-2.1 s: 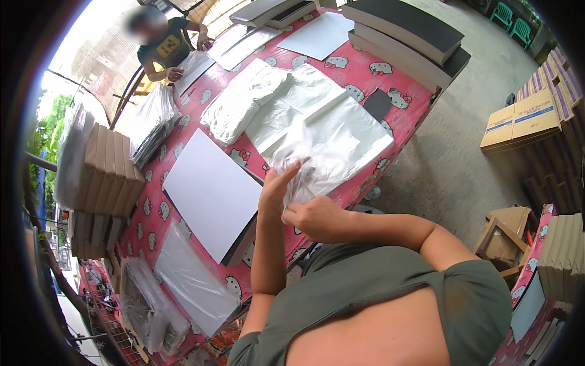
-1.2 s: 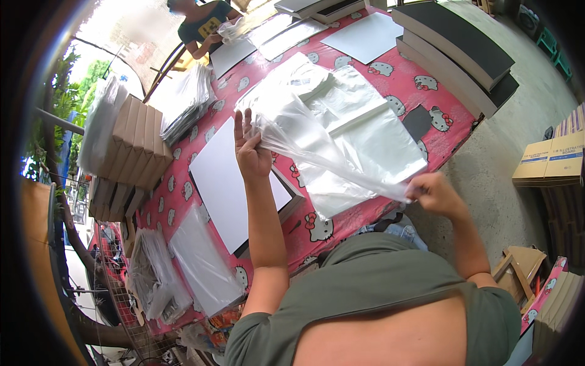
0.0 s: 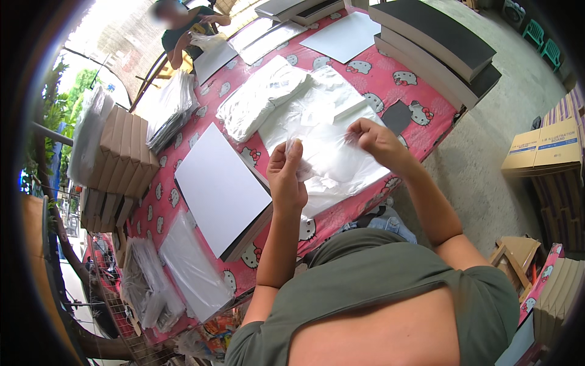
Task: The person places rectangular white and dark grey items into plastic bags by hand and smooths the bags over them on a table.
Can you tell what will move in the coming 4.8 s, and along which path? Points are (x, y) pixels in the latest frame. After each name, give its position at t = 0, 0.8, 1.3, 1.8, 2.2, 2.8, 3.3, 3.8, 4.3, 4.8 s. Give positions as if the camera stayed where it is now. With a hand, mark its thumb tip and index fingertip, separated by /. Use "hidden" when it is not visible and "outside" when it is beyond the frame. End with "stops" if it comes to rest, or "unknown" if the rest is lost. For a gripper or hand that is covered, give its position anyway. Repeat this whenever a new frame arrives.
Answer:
clear plastic bag: (324, 154) (328, 186) (326, 182) (326, 167) (291, 147) (202, 304) (232, 358) (341, 329) (365, 354) outside
left hand: (296, 144)/(297, 141) (282, 140)/(271, 127) (291, 148)/(280, 145) (256, 139)/(251, 142) (270, 184)/(272, 183) (184, 348)/(180, 339) outside (362, 358)/(358, 356) outside outside
right hand: (352, 135)/(350, 137) (287, 141)/(287, 133) (324, 122)/(318, 99) (327, 104)/(331, 107) (322, 62)/(316, 71) (229, 266)/(229, 265) (226, 320)/(225, 320) (310, 318)/(311, 316) (316, 354)/(317, 352) outside

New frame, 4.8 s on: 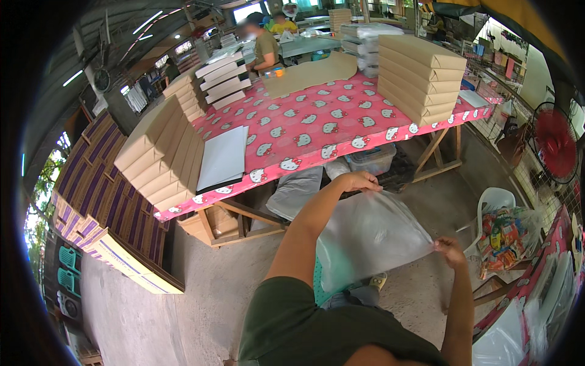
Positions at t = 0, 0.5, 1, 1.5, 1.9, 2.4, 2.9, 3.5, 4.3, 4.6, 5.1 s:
clear plastic bag: (370, 238) (400, 131) (451, 144) (492, 160) (512, 168) (510, 269) outside outside outside outside outside
left hand: (381, 190)/(376, 191) (447, 161)/(442, 161) (490, 131)/(483, 131) (494, 124)/(492, 126) (507, 127)/(506, 129) (532, 229)/(529, 232) (462, 347)/(461, 352) outside (451, 363)/(453, 363) outside (446, 352)/(448, 353)
right hand: (436, 243)/(434, 244) (455, 179)/(450, 172) (453, 190)/(447, 180) (527, 172)/(520, 167) (538, 194)/(537, 195) (497, 318)/(493, 321) outside outside outside outside outside

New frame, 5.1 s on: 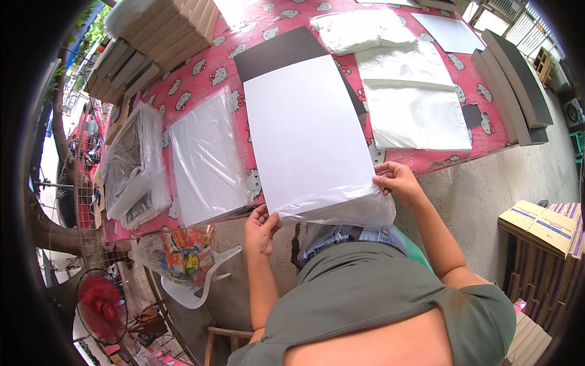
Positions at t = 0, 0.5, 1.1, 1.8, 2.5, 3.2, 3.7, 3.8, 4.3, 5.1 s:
clear plastic bag: (334, 205) (324, 182) (321, 176) (286, 84) (229, 83) (205, 158) stops
white and dark grey board: (309, 135) (309, 125) (307, 109) outside (218, 77) (200, 160) stops
clear plastic bag: hidden hidden hidden hidden hidden (409, 115) (421, 116) (421, 115) (423, 117) (431, 83)
left hand: (275, 209)/(269, 202) (259, 192)/(261, 194) (243, 156)/(223, 147) (110, 82)/(102, 73) unknown
right hand: (373, 175)/(374, 169) (366, 143)/(369, 135) (376, 115)/(392, 95) outside unknown

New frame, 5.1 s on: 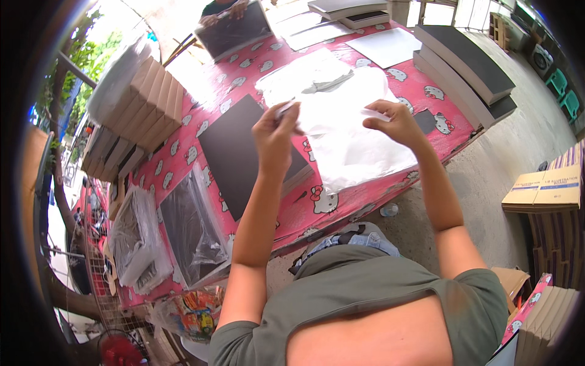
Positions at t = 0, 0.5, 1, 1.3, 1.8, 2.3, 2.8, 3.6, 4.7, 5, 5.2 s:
clear plastic bag: (343, 124) (279, 173) (289, 226) (264, 254) (283, 302) (298, 316) (316, 293) (272, 323) outside (235, 365) (255, 333)
left hand: (295, 107)/(294, 101) (233, 204)/(236, 200) (249, 243)/(249, 242) (248, 262)/(241, 257) (260, 288)/(253, 284) (280, 282)/(283, 282) (274, 272)/(276, 274) (259, 336)/(261, 335) outside (207, 360)/(208, 359) (230, 325)/(234, 322)
right hand: (366, 119)/(367, 112) (272, 145)/(287, 152) (299, 200)/(324, 193) (330, 185)/(339, 158) (292, 308)/(298, 295) (322, 302)/(324, 300) (350, 268)/(351, 268) (284, 298)/(283, 297) (186, 344)/(186, 343) (218, 316)/(217, 314) (264, 288)/(266, 283)

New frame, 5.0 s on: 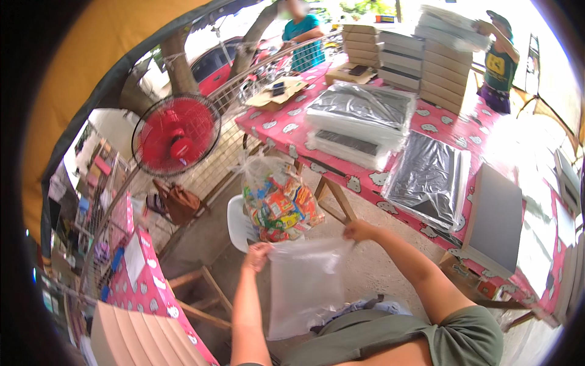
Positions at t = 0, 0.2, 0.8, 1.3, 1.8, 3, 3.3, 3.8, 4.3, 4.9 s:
clear plastic bag: (306, 285) (356, 284) (477, 277) (484, 275) (479, 300) (483, 285) (508, 280) (534, 238) (538, 222) (538, 228)
dark grey and white board: (496, 216) (496, 216) (496, 216) (500, 219) (491, 248) (487, 253) (514, 238) (542, 204) (534, 212) (532, 221)
left hand: (269, 246)/(271, 246) (335, 253)/(336, 255) (453, 249)/(451, 247) (468, 236)/(464, 233) (442, 271)/(440, 267) (451, 253)/(449, 253) (466, 249)/(466, 242) (511, 184)/(512, 176) (527, 152)/(524, 141) (533, 195)/(527, 168)
right hand: (346, 238)/(345, 235) (399, 265)/(400, 263) (496, 289)/(498, 288) (510, 268)/(511, 268) (499, 303)/(499, 302) (502, 288)/(498, 290) (521, 292)/(521, 291) (566, 247)/(565, 246) unknown

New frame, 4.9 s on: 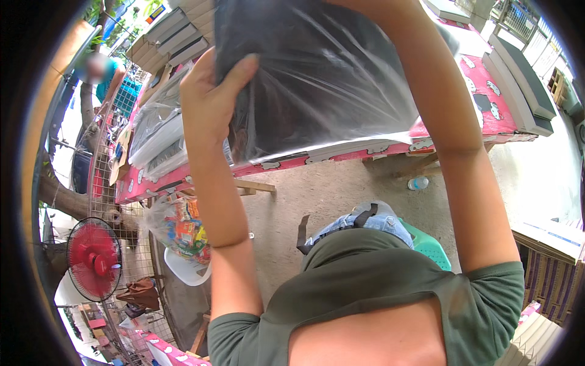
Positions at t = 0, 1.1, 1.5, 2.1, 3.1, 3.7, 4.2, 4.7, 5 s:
clear plastic bag: (320, 82) (255, 99) (225, 106) stops
dark grey and white board: (315, 78) (253, 99) (223, 108) stops
clear plastic bag: hidden (431, 94) (428, 94) (420, 78) (342, 80) (305, 111) (323, 135) (317, 149) (315, 155)
clear plastic bag: hidden hidden hidden hidden hidden (342, 50) (310, 45) stops
clear plastic bag: hidden hidden hidden hidden hidden hidden (376, 72) (422, 56) (421, 82)
left hand: (259, 63)/(238, 43) (240, 148)/(245, 127) (266, 154)/(242, 129) (332, 119)/(316, 89) (259, 102)/(261, 101) (256, 115)/(258, 117) (263, 123)/(266, 122) (251, 132)/(254, 131) (262, 139)/(264, 140)
right hand: outside (418, 110)/(420, 106) (424, 103)/(424, 100) (431, 75)/(430, 79) (488, 78)/(488, 76) (431, 97)/(430, 64) (348, 99)/(346, 81) (444, 50)/(449, 47) (426, 93)/(434, 78)

